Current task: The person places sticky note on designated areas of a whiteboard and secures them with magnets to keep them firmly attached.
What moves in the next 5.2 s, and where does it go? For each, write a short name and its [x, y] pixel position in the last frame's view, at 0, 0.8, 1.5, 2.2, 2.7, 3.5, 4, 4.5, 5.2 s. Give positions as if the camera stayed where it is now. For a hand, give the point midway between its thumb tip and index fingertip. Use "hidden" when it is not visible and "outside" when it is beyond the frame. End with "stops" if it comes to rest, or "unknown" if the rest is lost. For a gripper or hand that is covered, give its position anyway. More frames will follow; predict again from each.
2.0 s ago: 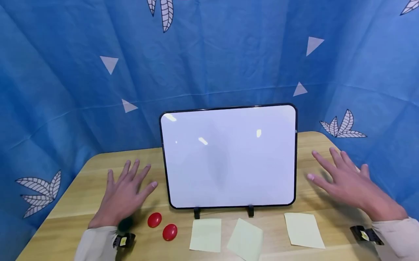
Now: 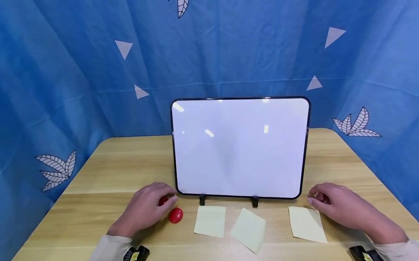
round red magnet: [175, 215] [176, 214] [176, 215] [176, 214] [175, 214] [176, 210] [178, 205] [177, 202] [176, 201]
pale yellow sticky note: [307, 224] [306, 224] [307, 225] [306, 224] [306, 224] [305, 221] [303, 217] [302, 215] [300, 212]
left hand: [174, 199] [179, 213] [176, 216] [175, 218] [174, 219] [176, 214] [177, 209] [178, 203] [178, 202]
right hand: [305, 201] [308, 215] [310, 216] [309, 215] [309, 215] [306, 214] [305, 210] [302, 207] [300, 204]

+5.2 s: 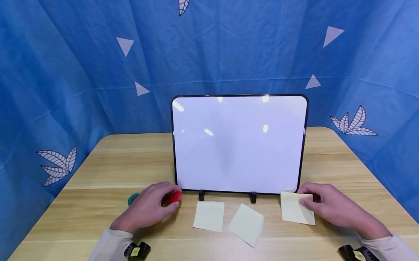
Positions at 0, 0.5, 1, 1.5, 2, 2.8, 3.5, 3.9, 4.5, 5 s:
round red magnet: [175, 197] [177, 194] [177, 193] [183, 192] [186, 188] [197, 185] [208, 183] [215, 182] [226, 174] [228, 159]
pale yellow sticky note: [297, 208] [295, 203] [293, 200] [289, 196] [289, 191] [290, 170] [290, 159] [290, 151] [286, 145] [285, 144]
left hand: [177, 198] [178, 198] [178, 197] [183, 196] [186, 195] [198, 191] [209, 189] [216, 188] [225, 179] [229, 162]
right hand: [297, 200] [295, 196] [294, 192] [291, 190] [290, 185] [293, 164] [293, 152] [291, 143] [293, 133] [290, 139]

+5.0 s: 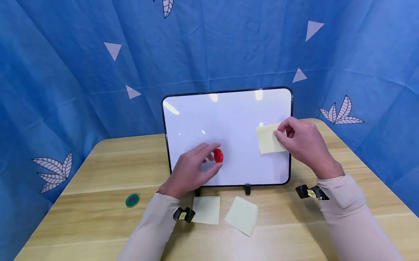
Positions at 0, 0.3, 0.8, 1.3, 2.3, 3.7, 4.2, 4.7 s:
round red magnet: [218, 155] [221, 153] [229, 142] [237, 136] [256, 130] [269, 125] stops
left hand: [219, 158] [221, 156] [230, 145] [237, 139] [254, 138] [263, 134] [266, 131] [266, 132]

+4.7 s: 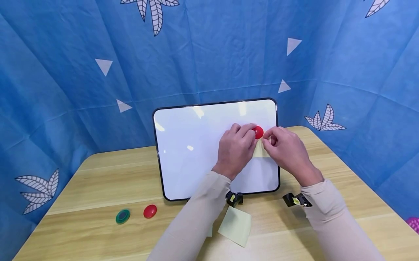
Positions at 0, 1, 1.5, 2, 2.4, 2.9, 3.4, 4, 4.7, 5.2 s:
pale yellow sticky note: [235, 226] [235, 226] [235, 226] [235, 226] [234, 226] [235, 226] [238, 225] [238, 223] [238, 219] [238, 217]
left hand: [254, 139] [226, 168] [206, 194] [189, 209] [176, 213] [173, 213] [169, 213] [157, 210] [143, 202] [148, 207]
right hand: [262, 141] [254, 166] [241, 200] [240, 215] [242, 217] [243, 220] [245, 217] [245, 216] [246, 212] [246, 211]

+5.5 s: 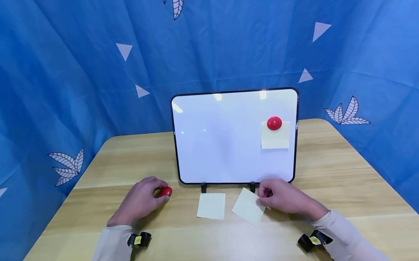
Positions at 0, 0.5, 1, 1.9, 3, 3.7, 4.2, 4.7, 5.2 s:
round red magnet: [166, 192] [167, 192] [169, 193] [169, 184] [180, 182] [199, 168] [210, 159] [212, 150] [214, 135]
pale yellow sticky note: [249, 207] [249, 206] [249, 206] [249, 202] [244, 190] [239, 181] [236, 163] [240, 153] [242, 142]
left hand: [165, 194] [164, 193] [167, 195] [171, 184] [181, 182] [200, 170] [211, 161] [214, 151] [216, 136]
right hand: [258, 201] [257, 201] [257, 201] [255, 196] [249, 188] [246, 180] [242, 162] [245, 150] [248, 142]

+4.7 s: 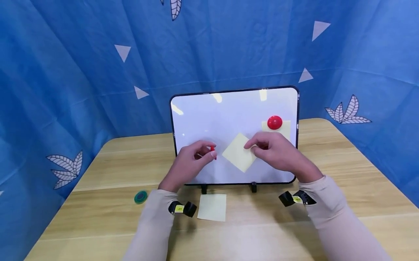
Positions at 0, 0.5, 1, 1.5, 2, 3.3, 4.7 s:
round red magnet: [213, 150] [214, 135] [222, 131] [233, 129] [236, 126] [237, 125] [238, 124]
pale yellow sticky note: [240, 152] [242, 142] [242, 138] stops
left hand: [214, 151] [216, 136] [221, 130] [233, 128] [234, 126] stops
right hand: [246, 150] [249, 141] stops

